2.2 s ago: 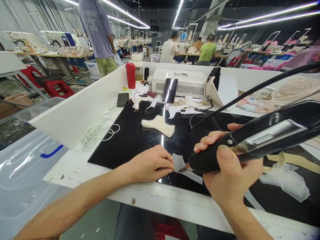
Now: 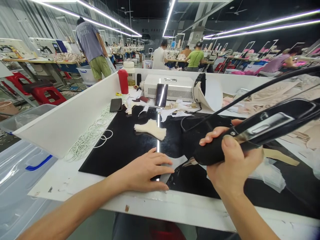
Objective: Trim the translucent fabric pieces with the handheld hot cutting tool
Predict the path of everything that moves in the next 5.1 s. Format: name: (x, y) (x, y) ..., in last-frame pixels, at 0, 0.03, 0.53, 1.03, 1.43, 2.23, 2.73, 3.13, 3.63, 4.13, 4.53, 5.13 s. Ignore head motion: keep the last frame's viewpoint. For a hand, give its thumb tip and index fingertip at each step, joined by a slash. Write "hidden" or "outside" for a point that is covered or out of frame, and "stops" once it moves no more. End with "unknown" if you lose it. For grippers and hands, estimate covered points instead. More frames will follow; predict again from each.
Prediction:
black handheld hot cutting tool: (253, 133) (252, 133) (237, 131) (248, 130) (244, 126) (260, 123) (270, 122) stops
translucent fabric piece: (173, 165) (173, 164) (171, 164) (173, 163) (171, 165) (168, 165) (156, 149) (151, 128) (152, 127) hidden hidden hidden
translucent fabric piece: (231, 195) (231, 195) (231, 195) (231, 195) (231, 195) (231, 195) (231, 195) (231, 195) (231, 195) (231, 195) (268, 190) (245, 185)
left hand: (169, 192)/(176, 175) (169, 192)/(176, 175) (169, 193)/(176, 175) (169, 193)/(176, 175) (163, 165)/(168, 157) (168, 162)/(166, 159) (155, 145)/(154, 137) (149, 123)/(150, 118) (149, 124)/(151, 120) (181, 162)/(184, 163) (201, 165)/(204, 163) (197, 166)/(198, 170)
right hand: (221, 134)/(236, 124) (219, 134)/(234, 124) (208, 134)/(221, 124) (218, 130)/(232, 123) (216, 128)/(228, 120) unknown

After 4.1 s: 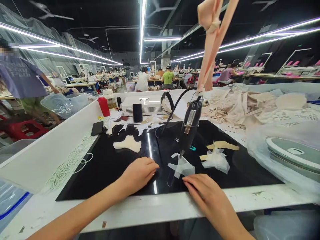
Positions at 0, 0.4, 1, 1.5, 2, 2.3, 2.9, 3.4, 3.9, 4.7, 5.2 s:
translucent fabric piece: (183, 169) (187, 170) (179, 171) (160, 180) (151, 179) (154, 182) (146, 182) (145, 179) (145, 178) (148, 176) (148, 182)
left hand: (155, 168)/(159, 169) (173, 168)/(176, 166) (170, 170)/(171, 173) (144, 175)/(146, 179) (144, 170)/(148, 167) (151, 172)/(152, 175) (148, 172)/(150, 169) (144, 170)/(145, 171) (143, 168)/(144, 171) (146, 167)/(145, 169) (148, 165)/(149, 175)
right hand: (187, 186)/(182, 181) (200, 176)/(196, 170) (182, 161)/(181, 163) (183, 155)/(182, 151) (177, 182)/(174, 180) (171, 183)/(168, 180) (164, 178)/(159, 171) (164, 177)/(162, 181) (164, 179)/(163, 184) (164, 182)/(163, 187) (155, 178)/(154, 182)

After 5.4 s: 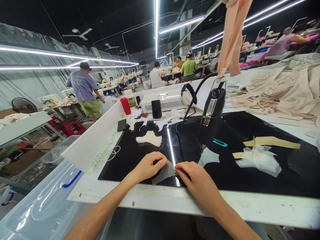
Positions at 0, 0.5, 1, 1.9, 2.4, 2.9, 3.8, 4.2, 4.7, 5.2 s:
translucent fabric piece: hidden hidden (254, 158) (294, 154) (292, 163) (211, 191) (197, 195) (194, 196) (185, 207) (172, 220)
left hand: (167, 161)/(169, 167) (164, 167)/(168, 168) (163, 168)/(165, 166) (163, 166)/(165, 167) (164, 165)/(166, 163) (216, 203)/(208, 193) (187, 200)/(184, 199) (178, 195)/(172, 199) (161, 194)/(158, 204) (149, 216)/(147, 212)
right hand: (179, 170)/(176, 172) (215, 172)/(209, 170) (250, 167)/(243, 163) outside/(309, 143) (310, 152)/(294, 151) (215, 185)/(207, 189) (213, 183)/(209, 188) (213, 185)/(211, 191) (209, 199)/(216, 218) (203, 227)/(203, 224)

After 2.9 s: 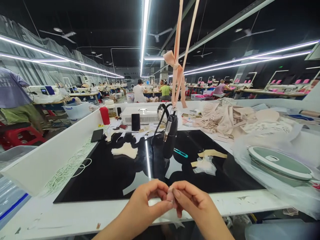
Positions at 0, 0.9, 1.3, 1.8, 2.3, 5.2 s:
translucent fabric piece: (171, 195) (163, 203) (160, 204) (151, 216) (139, 231) (138, 196)
left hand: (174, 206)/(171, 198) (154, 209)/(152, 209) (146, 205)/(141, 211) (130, 205)/(127, 219) (115, 232)/(114, 231) (138, 195)/(139, 199)
right hand: (174, 188)/(169, 194) (174, 189)/(173, 195) (174, 190)/(173, 198) (170, 203)/(176, 222) (163, 229)/(165, 229) (159, 191)/(155, 180)

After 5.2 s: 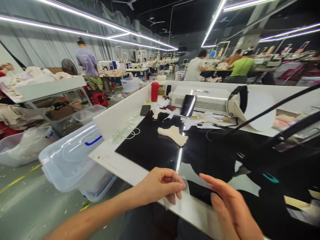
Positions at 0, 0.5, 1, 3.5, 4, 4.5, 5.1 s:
black handheld hot cutting tool: (280, 152) (280, 152) (280, 152) hidden hidden (243, 143) (254, 137)
translucent fabric piece: (184, 187) (189, 173) (188, 173) hidden hidden (199, 181) (200, 181)
left hand: (186, 187)/(183, 189) (189, 174)/(188, 169) (183, 171)/(179, 173) unknown
right hand: (215, 198)/(208, 181) (199, 180)/(196, 179) (197, 175)/(193, 172) unknown

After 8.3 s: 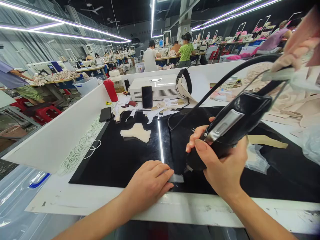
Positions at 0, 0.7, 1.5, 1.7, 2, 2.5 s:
black handheld hot cutting tool: (227, 130) (220, 135) (222, 136) (221, 136) (222, 135) (224, 135)
left hand: (173, 185)/(174, 174) (178, 182)/(177, 180) (178, 182)/(177, 182) (178, 183)/(179, 181) (178, 183)/(177, 181) (178, 182)/(176, 182)
right hand: (191, 140)/(212, 127) (188, 145)/(205, 140) stops

